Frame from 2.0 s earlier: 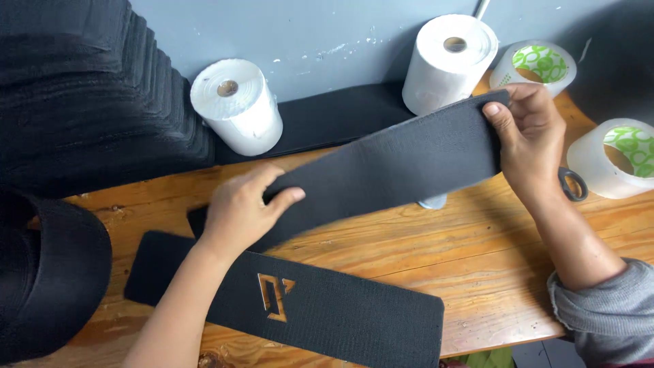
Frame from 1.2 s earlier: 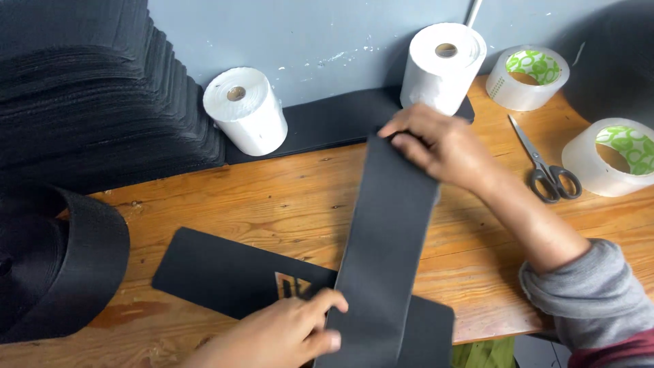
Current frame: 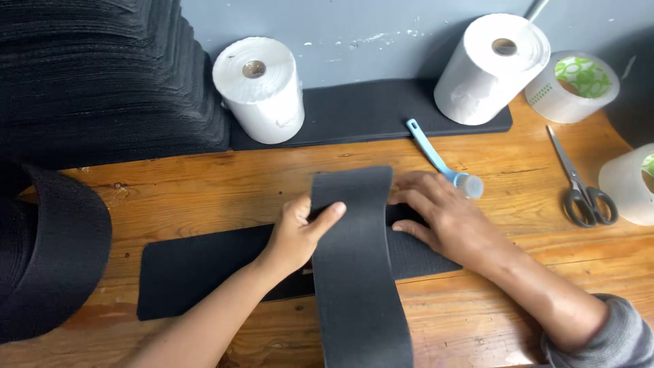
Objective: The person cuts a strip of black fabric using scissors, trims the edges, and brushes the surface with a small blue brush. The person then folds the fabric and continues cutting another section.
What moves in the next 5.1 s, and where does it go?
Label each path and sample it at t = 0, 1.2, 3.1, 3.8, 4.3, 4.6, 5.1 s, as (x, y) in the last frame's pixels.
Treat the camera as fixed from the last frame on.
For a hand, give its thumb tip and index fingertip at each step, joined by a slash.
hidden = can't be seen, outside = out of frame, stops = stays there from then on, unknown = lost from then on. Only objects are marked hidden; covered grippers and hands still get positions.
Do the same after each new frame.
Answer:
plain black fabric strip: (360, 291) (356, 294) (358, 288) (364, 282) stops
black-handled scissors: (577, 186) (490, 193) (584, 153) (407, 190) (400, 204) stops
left hand: (342, 207)/(349, 195) (332, 206)/(335, 198) (338, 206)/(337, 193) (341, 200)/(343, 188) (339, 204)/(343, 193) stops
right hand: (393, 227)/(388, 202) (480, 214)/(504, 200) (531, 179)/(537, 157) (392, 220)/(407, 198) (399, 246)/(419, 219) (399, 246)/(422, 220) (400, 247)/(425, 219)

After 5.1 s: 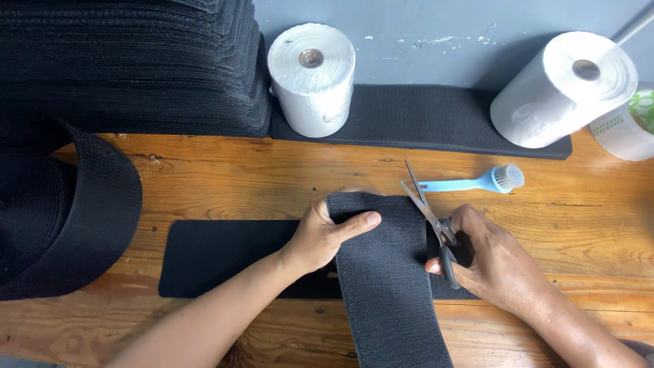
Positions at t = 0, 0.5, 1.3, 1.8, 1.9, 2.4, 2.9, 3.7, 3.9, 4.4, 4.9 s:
plain black fabric strip: (390, 296) (388, 297) (388, 297) (388, 298) (387, 298) (387, 299) (388, 300) (387, 300) (390, 300) (407, 298) (451, 294)
black-handled scissors: (436, 225) (436, 225) (437, 223) (438, 225) (438, 225) (438, 226) (439, 228) (491, 214) (486, 205) (473, 214) (461, 218)
left hand: (376, 217)/(382, 205) (377, 218)/(383, 206) (376, 218)/(384, 205) (377, 219)/(385, 206) (377, 220)/(385, 206) (378, 220)/(386, 207) (379, 221)/(386, 207) (379, 223)/(388, 209) (379, 223)/(384, 208) (374, 222)/(392, 201) (330, 232)/(397, 176)
right hand: (429, 267)/(458, 242) (429, 267)/(457, 241) (428, 265)/(458, 239) (430, 267)/(457, 240) (430, 267)/(457, 240) (430, 269)/(461, 239) (430, 271)/(466, 243) (462, 255)/(467, 225) (461, 244)/(463, 223) (442, 250)/(441, 231) (433, 252)/(434, 246)

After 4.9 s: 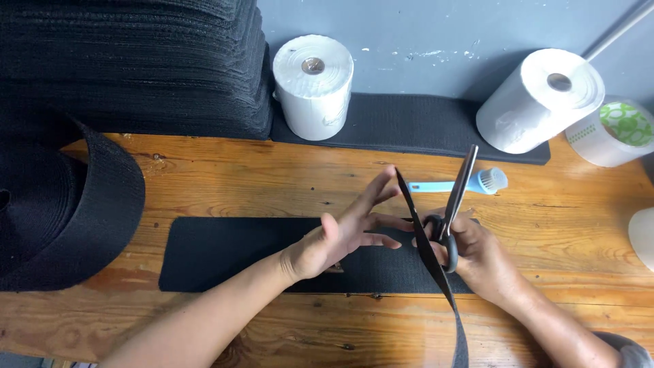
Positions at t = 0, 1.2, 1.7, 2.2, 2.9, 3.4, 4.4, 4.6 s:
plain black fabric strip: (441, 281) (408, 312) (409, 300) (410, 300) (404, 301) stops
black-handled scissors: (450, 215) (420, 244) (424, 232) (426, 238) stops
left hand: (332, 218)/(392, 172) (389, 252)/(391, 226) (390, 238)/(396, 228) (389, 236)/(401, 224) (388, 239)/(400, 229) (387, 239)/(399, 233) stops
right hand: (424, 247)/(426, 242) (409, 266)/(420, 261) (428, 267)/(449, 246) (430, 282)/(449, 244) stops

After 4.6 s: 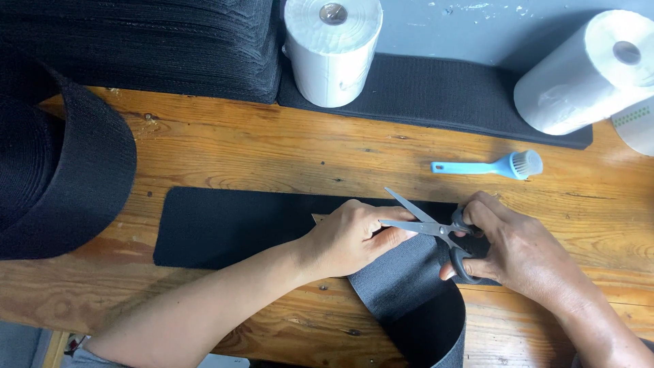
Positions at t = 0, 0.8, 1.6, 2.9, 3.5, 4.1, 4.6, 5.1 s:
plain black fabric strip: (419, 302) (432, 296) (434, 257) (429, 300) stops
black-handled scissors: (442, 230) (484, 193) (472, 220) (449, 223) stops
left hand: (405, 229)/(421, 224) (407, 214)/(423, 211) (386, 182)/(391, 177) (405, 222)/(412, 206) stops
right hand: (443, 277)/(471, 235) (471, 232)/(501, 209) (465, 273)/(446, 238) (455, 263)/(473, 234) (456, 256)/(472, 228) (456, 253)/(473, 229) (455, 254)/(472, 227) (455, 254)/(470, 224)

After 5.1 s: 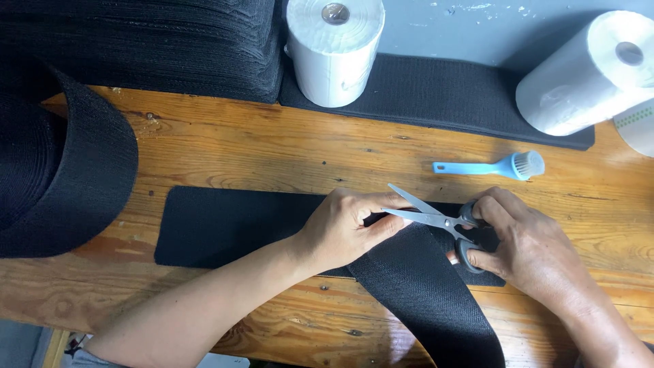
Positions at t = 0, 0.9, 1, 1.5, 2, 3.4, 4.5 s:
plain black fabric strip: (431, 302) (432, 303) (432, 302) (433, 302) (434, 302) (432, 304) (437, 268)
black-handled scissors: (448, 223) (447, 220) (446, 220) (447, 220) (446, 220) (446, 221) (522, 187)
left hand: (403, 220)/(414, 208) (403, 217)/(411, 210) (403, 217)/(410, 207) (402, 216)/(409, 209) (401, 216)/(409, 212) (403, 217)/(409, 218) (388, 192)/(398, 174)
right hand: (456, 254)/(472, 224) (454, 255)/(473, 224) (455, 252)/(471, 226) (455, 252)/(469, 231) (453, 251)/(469, 232) (452, 253)/(474, 229) (500, 223)/(506, 202)

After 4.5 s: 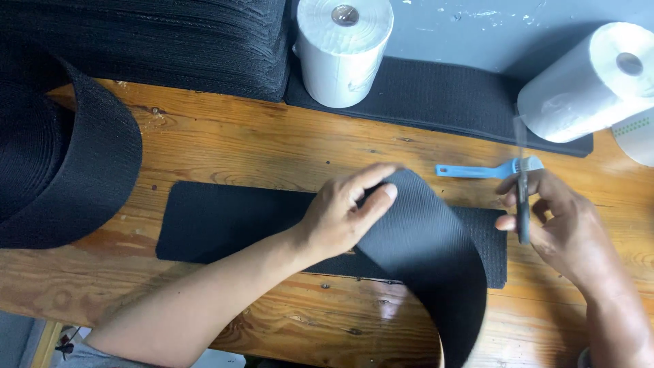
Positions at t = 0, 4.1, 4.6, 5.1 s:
plain black fabric strip: (439, 266) (498, 345) (522, 312) (514, 316)
black-handled scissors: (522, 189) (653, 316) outside (622, 256)
left hand: (392, 190)/(402, 173) (404, 202)/(426, 160) (417, 213)/(424, 168) (426, 241)/(454, 190)
right hand: (500, 224)/(507, 203) (614, 338)/(636, 316) (630, 302)/outside unknown

